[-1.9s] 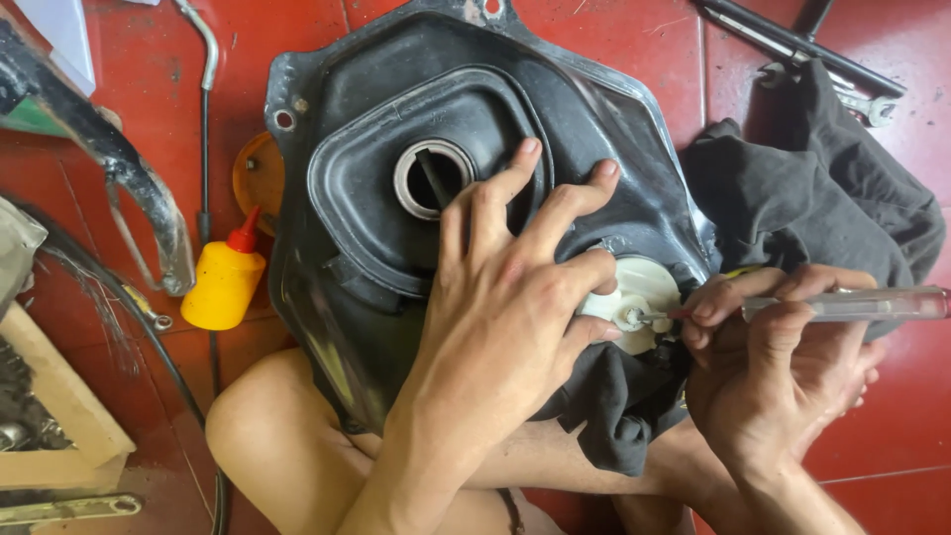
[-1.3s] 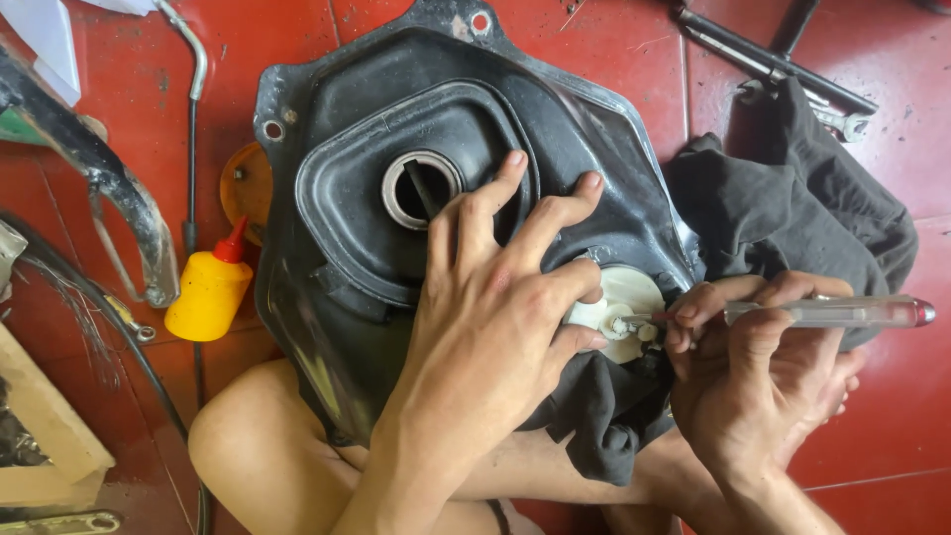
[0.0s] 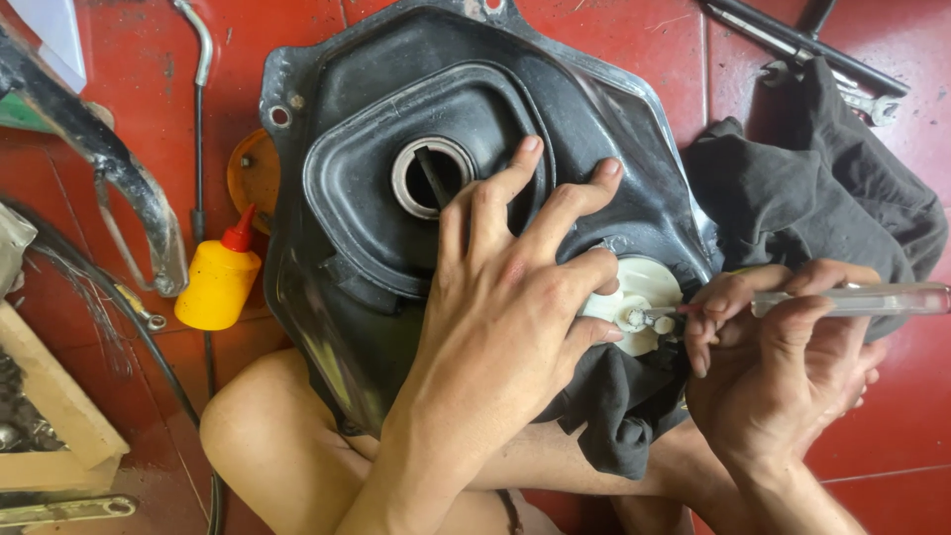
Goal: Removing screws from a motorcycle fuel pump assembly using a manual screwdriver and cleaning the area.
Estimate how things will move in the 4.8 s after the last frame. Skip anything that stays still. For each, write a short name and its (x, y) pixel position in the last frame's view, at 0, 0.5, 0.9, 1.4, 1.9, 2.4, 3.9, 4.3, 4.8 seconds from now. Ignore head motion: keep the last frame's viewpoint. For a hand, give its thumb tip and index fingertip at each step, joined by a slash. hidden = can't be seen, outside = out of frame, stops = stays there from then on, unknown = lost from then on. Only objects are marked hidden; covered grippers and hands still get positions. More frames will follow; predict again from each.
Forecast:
clear-handled screwdriver with red cap: (807, 303) (810, 303) (813, 305) (811, 303) (810, 301) (810, 302) (753, 207) stops
left hand: (609, 339)/(591, 301) (610, 338)/(595, 299) (611, 337)/(595, 300) (613, 337)/(596, 298) (611, 337)/(594, 299) (612, 336)/(595, 297) (606, 323)/(591, 294) (608, 327)/(602, 283) (620, 329)/(619, 291)
right hand: (818, 297)/(801, 288) (813, 296)/(802, 292) (812, 297)/(804, 294) (816, 298)/(805, 294) (822, 295)/(809, 286) (815, 294)/(803, 294) (756, 229)/(721, 215) stops

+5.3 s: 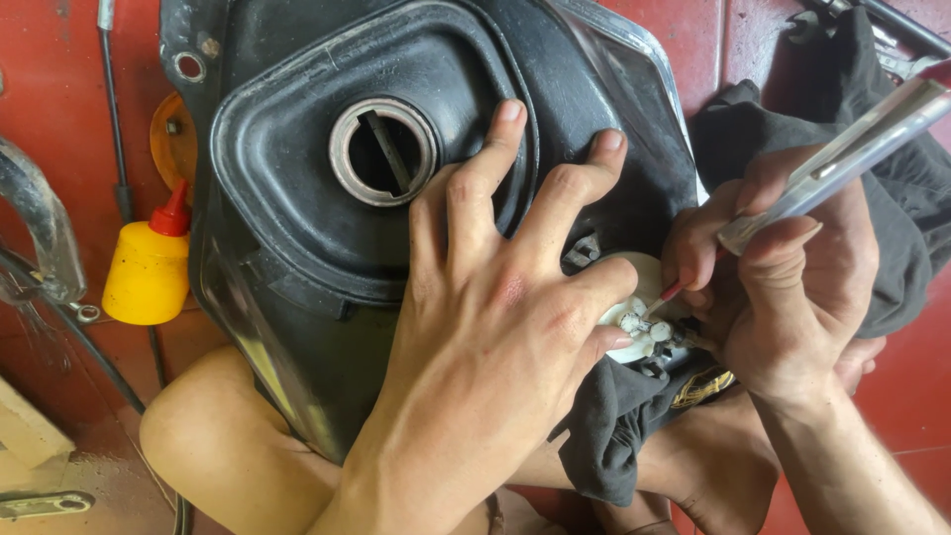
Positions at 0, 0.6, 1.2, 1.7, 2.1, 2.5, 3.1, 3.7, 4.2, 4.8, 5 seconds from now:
clear-handled screwdriver with red cap: (782, 204) (786, 204) (778, 225) (781, 214) (782, 206) (776, 207) (771, 209) (771, 210) (772, 218) (793, 268) (805, 286)
left hand: (614, 339)/(616, 299) (615, 345)/(609, 301) (616, 344)/(607, 305) (614, 349)/(607, 301) (615, 347)/(603, 300) (613, 343)/(603, 301) (617, 343)/(603, 306) (614, 346)/(603, 307) (612, 340)/(603, 308) (615, 349)/(595, 312) (612, 351)/(594, 308)
right hand: (789, 235)/(746, 213) (795, 237)/(758, 215) (786, 251)/(748, 227) (785, 244)/(747, 220) (791, 227)/(755, 212) (785, 231)/(749, 216) (782, 233)/(740, 213) (783, 231)/(745, 217) (775, 246)/(742, 221) (797, 291)/(785, 248) (810, 304)/(846, 242)

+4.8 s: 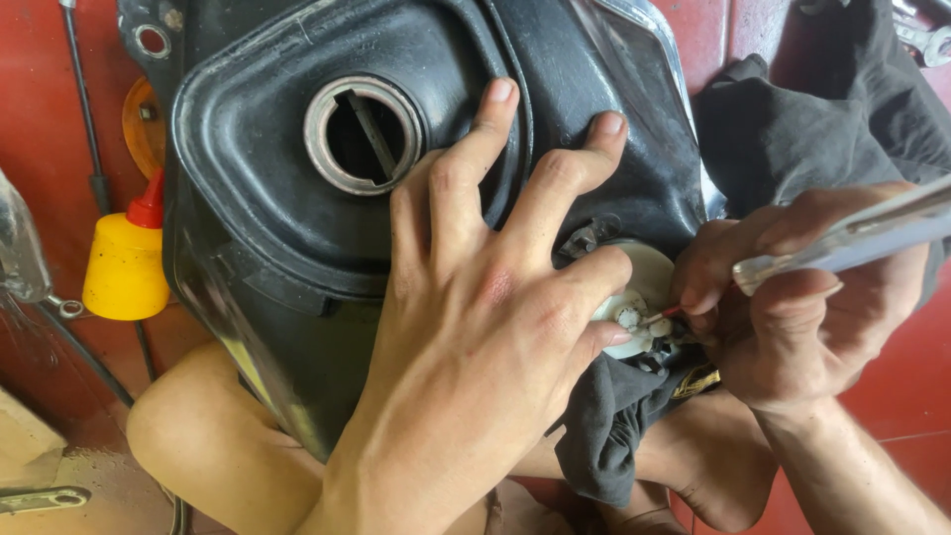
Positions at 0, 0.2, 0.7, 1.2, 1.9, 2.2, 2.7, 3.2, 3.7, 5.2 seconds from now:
clear-handled screwdriver with red cap: (802, 257) (815, 276) (818, 270) (815, 265) (806, 211) (805, 189) (797, 176) (799, 181) (800, 186) (808, 190)
right hand: (808, 282)/(794, 235) (820, 295)/(860, 228) (827, 294)/(823, 249) (827, 280)/(838, 230) (814, 234)/(802, 202) (819, 204)/(781, 184) (807, 202)/(758, 181) (815, 208)/(765, 193) (816, 214)/(765, 196) (823, 221)/(772, 205)

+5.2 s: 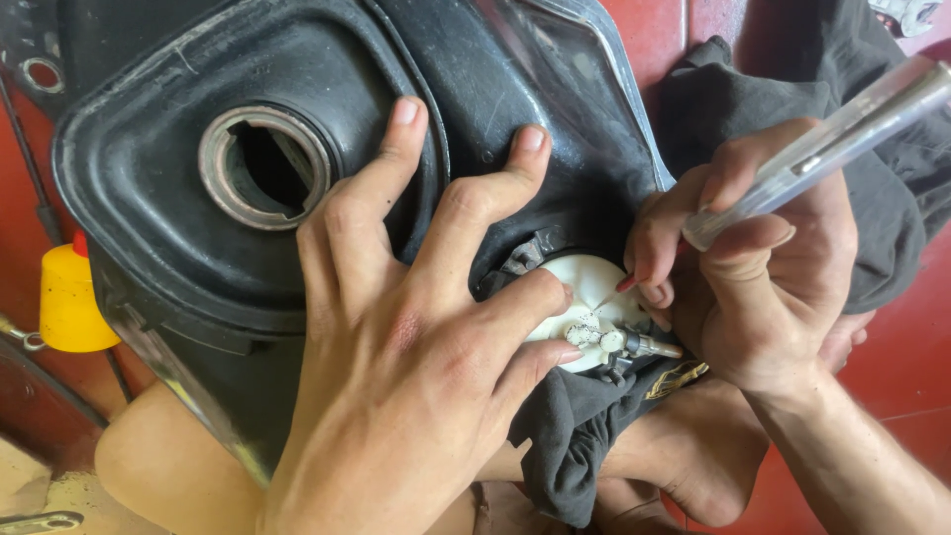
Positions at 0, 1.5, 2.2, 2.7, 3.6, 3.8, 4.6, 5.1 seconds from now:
clear-handled screwdriver with red cap: (752, 193) (719, 466) (714, 443) (712, 449) (729, 432) (726, 434) (649, 486) (616, 504)
left hand: (569, 340)/(541, 308) (520, 310)/(513, 328) (504, 295)/(519, 318) (497, 292)/(516, 328) (496, 290)/(510, 331) (484, 295)/(505, 332) (492, 287)/(506, 323) (506, 281)/(509, 324)
right hand: (763, 232)/(721, 207) (679, 420)/(729, 426) (668, 389)/(729, 417) (658, 389)/(724, 422) (694, 368)/(740, 416) (691, 367)/(737, 410) (622, 415)/(656, 446) (462, 383)/(683, 311)

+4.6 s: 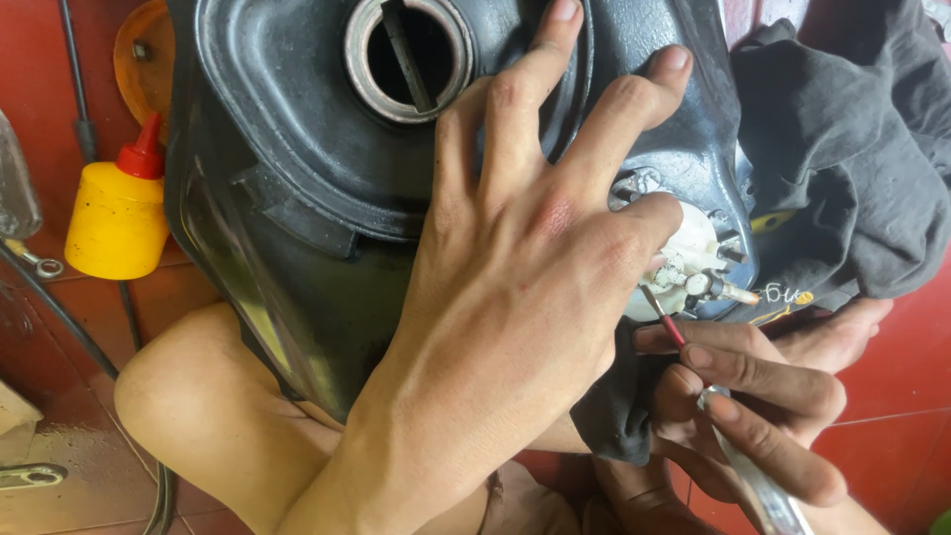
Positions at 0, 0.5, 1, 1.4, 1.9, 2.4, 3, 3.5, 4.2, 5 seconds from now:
clear-handled screwdriver with red cap: (728, 434) (716, 439) (703, 437) (701, 437) (693, 434) (700, 438) (703, 435) (709, 436) stops
left hand: (601, 226)/(615, 260) (617, 220)/(618, 262) (620, 219)/(619, 259) (618, 217)/(614, 263) (620, 218)/(613, 263) (612, 224)/(617, 260) (627, 216)/(620, 256) (621, 214)/(616, 253) (603, 226)/(616, 260) (604, 227)/(616, 262)
right hand: (701, 367)/(733, 398) (554, 324)/(779, 263) (659, 380)/(727, 354) (634, 398)/(623, 366) (649, 333)/(673, 318) (649, 346)/(709, 338) (626, 357)/(718, 353) (628, 328)/(755, 323) (671, 328)/(804, 318) (699, 431)/(745, 344)

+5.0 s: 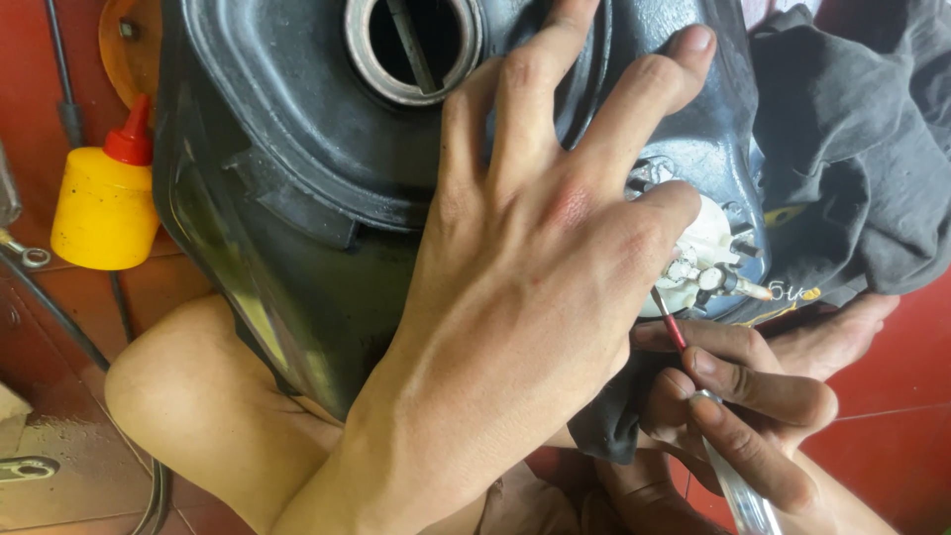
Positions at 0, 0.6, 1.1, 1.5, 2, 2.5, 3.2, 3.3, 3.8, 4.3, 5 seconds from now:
clear-handled screwdriver with red cap: (719, 438) (762, 486) (761, 476) (794, 526) (830, 448) outside hidden hidden outside outside (747, 123)
dark cloth with yellow bicycle print: (846, 193) (846, 193) (846, 193) (846, 193) (846, 193) (846, 193) (923, 234) (941, 240) (897, 194) (865, 214) (865, 214)
left hand: (611, 218)/(623, 256) (656, 253)/(654, 243) (678, 271)/(683, 242) outside (710, 452)/(780, 406) (805, 533)/(843, 501) unknown
right hand: (708, 431)/(754, 341) (718, 453)/(829, 370) (847, 461)/(808, 418) (735, 501)/(766, 477) (770, 472)/(796, 447) outside (766, 357)/(780, 375) (821, 343)/(834, 382) (771, 323)/(780, 319) (805, 417)/(788, 420) unknown

